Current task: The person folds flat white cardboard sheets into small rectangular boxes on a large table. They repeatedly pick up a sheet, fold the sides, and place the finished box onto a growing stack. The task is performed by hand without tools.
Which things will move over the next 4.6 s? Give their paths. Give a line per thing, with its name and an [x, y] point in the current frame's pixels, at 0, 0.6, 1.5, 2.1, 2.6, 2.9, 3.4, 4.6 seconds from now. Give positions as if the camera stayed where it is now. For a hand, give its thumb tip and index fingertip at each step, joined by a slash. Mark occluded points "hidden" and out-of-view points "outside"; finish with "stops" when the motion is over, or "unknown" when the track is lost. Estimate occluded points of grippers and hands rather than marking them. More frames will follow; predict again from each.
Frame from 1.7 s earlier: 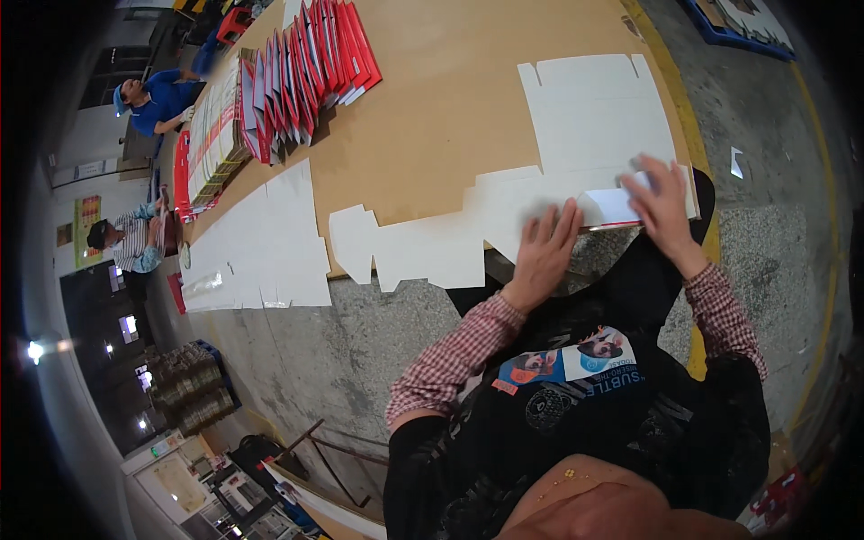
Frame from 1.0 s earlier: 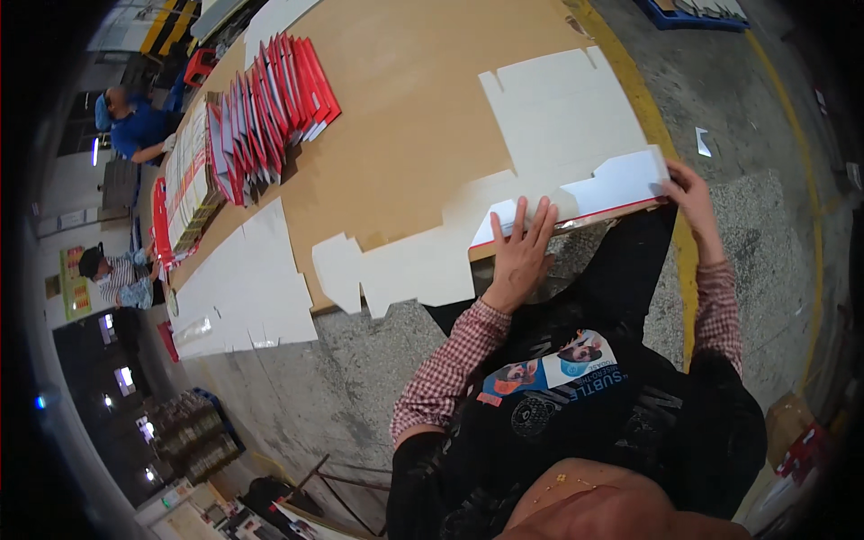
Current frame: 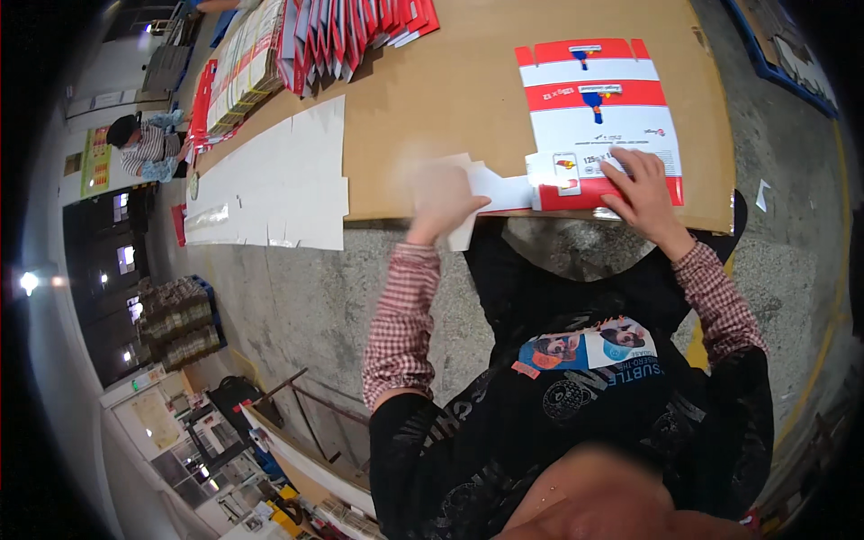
red and white cardboard box blank: [587, 142] [593, 146] [600, 148] [612, 133] [609, 127] [539, 101] outside hidden
red and white cardboard box blank: hidden hidden hidden hidden [276, 182] [276, 182] [270, 166] [594, 162]
left hand: [487, 195]/[472, 189] [445, 214]/[412, 206] [549, 219]/[528, 158] [558, 202]/[546, 148] [545, 168]/[550, 138] [483, 167]/[453, 145] [345, 230]/[333, 221] [564, 205]/[568, 176]
right hand: [606, 198]/[604, 163] [559, 228]/[533, 195] [581, 226]/[549, 193] [589, 220]/[576, 174] [700, 186]/[697, 169] [622, 131]/[616, 101] outside [653, 225]/[652, 183]

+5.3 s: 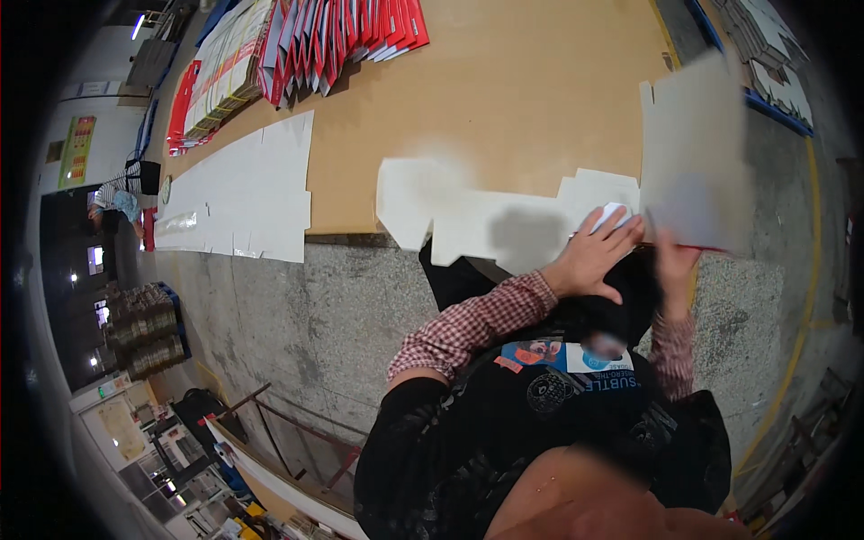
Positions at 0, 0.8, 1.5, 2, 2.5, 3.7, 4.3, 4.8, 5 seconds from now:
red and white cardboard box blank: [607, 196] [542, 166] [559, 168] [570, 159] [576, 159] [416, 29] [386, 15] stops
stack of flat white cardboard blanks: [246, 197] [246, 197] [246, 197] [246, 197] [246, 197] [246, 197] [271, 213] [285, 198] [308, 178]
left hand: [617, 300]/[631, 226] [463, 228]/[457, 214] [446, 215]/[418, 203] [521, 239]/[500, 174] [519, 214]/[519, 176] [264, 288]/[281, 286] [225, 262]/[236, 258] [237, 243]/[242, 239] [267, 239]/[265, 236]
right hand: [659, 225]/[680, 193] [544, 230]/[538, 197] [524, 257]/[499, 225] [555, 233]/[533, 193] [545, 247]/[536, 208] [445, 19]/[454, 14] [492, 26]/[487, 10] [504, 22]/[502, 3] [502, 18]/outside

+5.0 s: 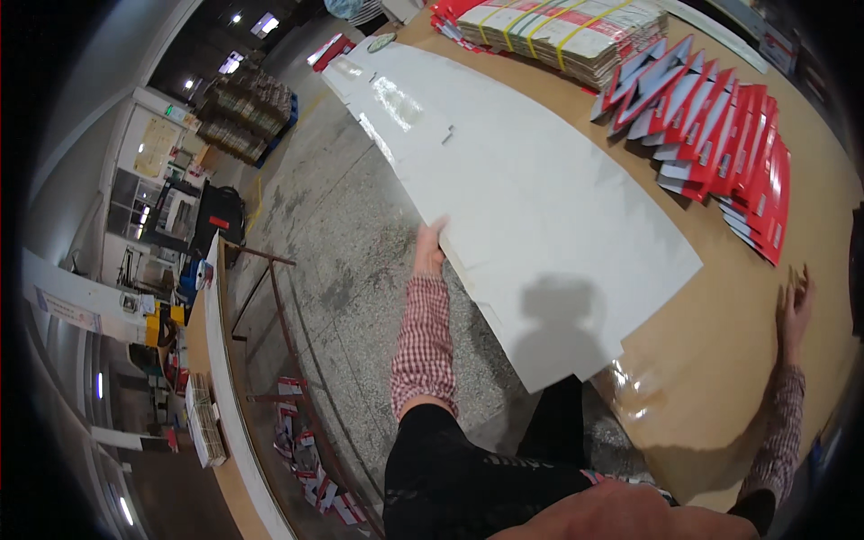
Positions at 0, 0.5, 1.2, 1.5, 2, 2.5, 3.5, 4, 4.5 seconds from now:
stack of flat white cardboard blanks: [533, 202] [563, 302] [592, 305] stops
red and white cardboard box blank: hidden hidden [616, 326] [686, 457] [695, 462] [695, 465] [724, 447] [716, 481] [712, 486]
left hand: [447, 214]/[443, 205] [471, 289]/[467, 278] [614, 500]/[620, 499] [666, 536]/[692, 535] [666, 516]/[695, 519] [656, 519]/[693, 514] [679, 442]/[683, 429] [638, 474]/[675, 476] [679, 461]/[665, 425]
right hand: [793, 286]/[802, 267] [727, 455]/[750, 435] [705, 509]/[731, 503] outside [684, 535]/[710, 516] outside/[729, 534] [695, 519]/[719, 501] [671, 532]/[697, 503] [663, 539]/[688, 507]

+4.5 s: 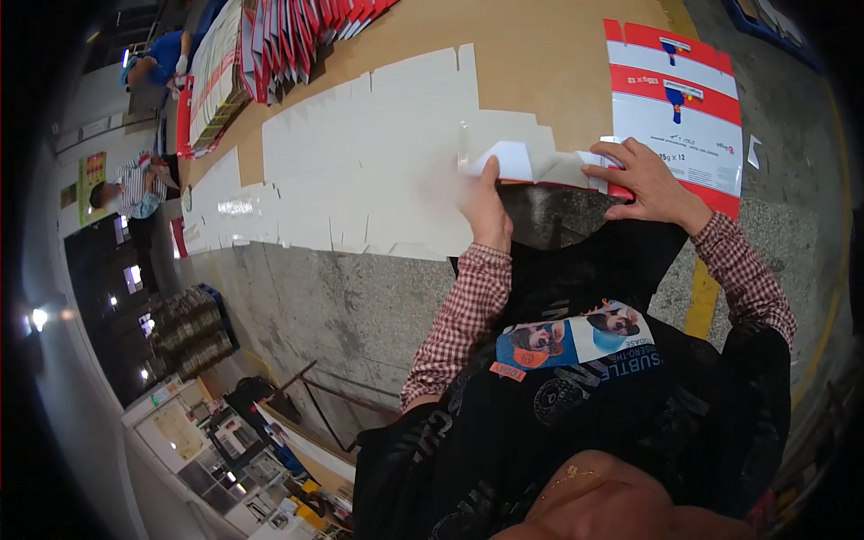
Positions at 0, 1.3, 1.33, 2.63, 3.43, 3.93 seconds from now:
red and white cardboard box blank: [655, 135] [665, 129] [666, 124] outside outside hidden
red and white cardboard box blank: hidden [376, 152] [376, 152] [368, 157] [609, 120] [632, 101]
left hand: [493, 157]/[458, 154] [602, 153]/[612, 117] [600, 150]/[611, 116] [517, 208]/[517, 190] [584, 194]/[606, 165] [559, 175]/[545, 139]
right hand: [604, 218]/[590, 169] [752, 196]/[750, 181] [750, 197]/[744, 178] [541, 119]/[498, 86] [658, 184]/[652, 144] [652, 177]/[642, 146]

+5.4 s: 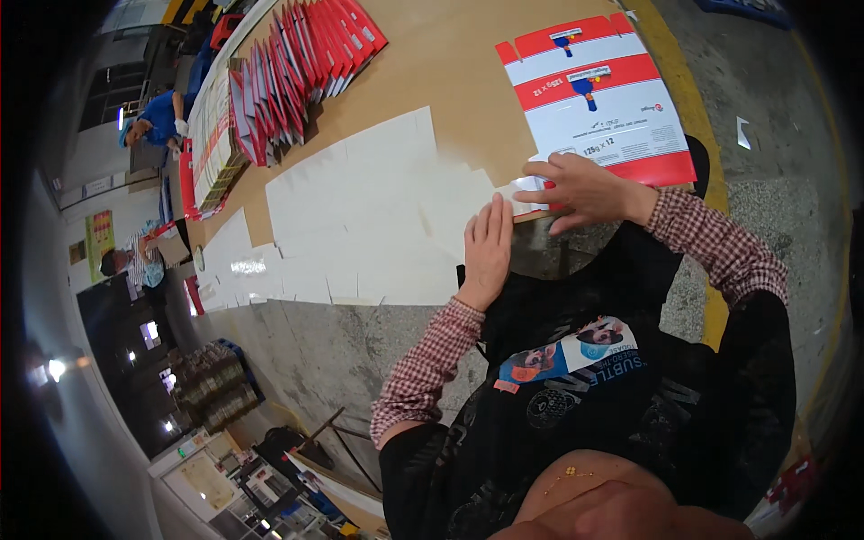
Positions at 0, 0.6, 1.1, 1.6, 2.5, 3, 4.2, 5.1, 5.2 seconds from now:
red and white cardboard box blank: [587, 132] [604, 138] [616, 144] [630, 134] [628, 124] [507, 41] [361, 20] hidden hidden
red and white cardboard box blank: hidden hidden hidden hidden [359, 215] [359, 215] [586, 145] [597, 156] [598, 159]
left hand: [499, 237]/[505, 206] [479, 242]/[468, 217] [460, 215]/[439, 214] [582, 239]/[551, 151] [572, 181]/[574, 146] [475, 263]/[434, 239] [584, 193]/[591, 175] [613, 224]/[617, 170] [612, 227]/[618, 170]
right hand: [557, 224]/[530, 194] [563, 223]/[535, 178] [586, 236]/[555, 197] [623, 221]/[599, 177] [718, 187]/[713, 164] [594, 3]/outside [704, 179]/[701, 149] [693, 177]/[699, 147] [716, 174]/[727, 150]

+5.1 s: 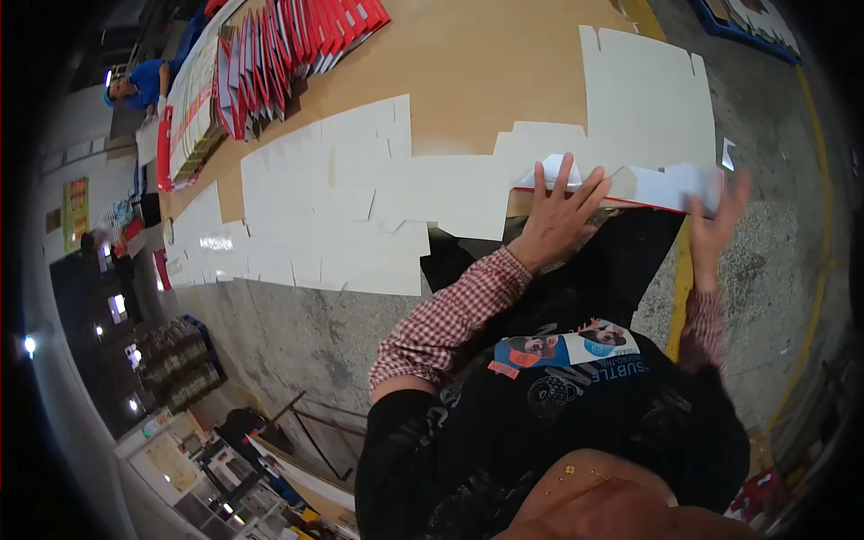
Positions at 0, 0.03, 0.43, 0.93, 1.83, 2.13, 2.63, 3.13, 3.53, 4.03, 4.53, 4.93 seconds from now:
red and white cardboard box blank: [587, 162] [587, 165] [590, 112] [588, 124] [613, 151] [618, 140] [623, 135] [626, 130] [534, 70] outside outside outside
red and white cardboard box blank: hidden hidden hidden hidden hidden hidden hidden [331, 198] [331, 198] [337, 195] [447, 165] [566, 141]
left hand: [594, 231]/[606, 178] [593, 233]/[607, 178] [575, 251]/[565, 186] [508, 162]/[500, 148] [466, 226]/[460, 223] [577, 233]/[558, 164] [580, 212]/[564, 149] [562, 177]/[570, 145] [477, 201]/[450, 165] [430, 279]/[414, 248] [593, 249]/[591, 223] [571, 221]/[581, 182]
right hand: [681, 195]/[691, 167] [705, 195]/[719, 174] [613, 182]/[589, 136] [605, 184]/[597, 146] [572, 238]/[551, 203] [596, 231]/[569, 192] [602, 226]/[592, 173] [729, 192]/[721, 175] [641, 87]/[630, 55] outside [586, 223]/[566, 205] [690, 232]/[674, 203]

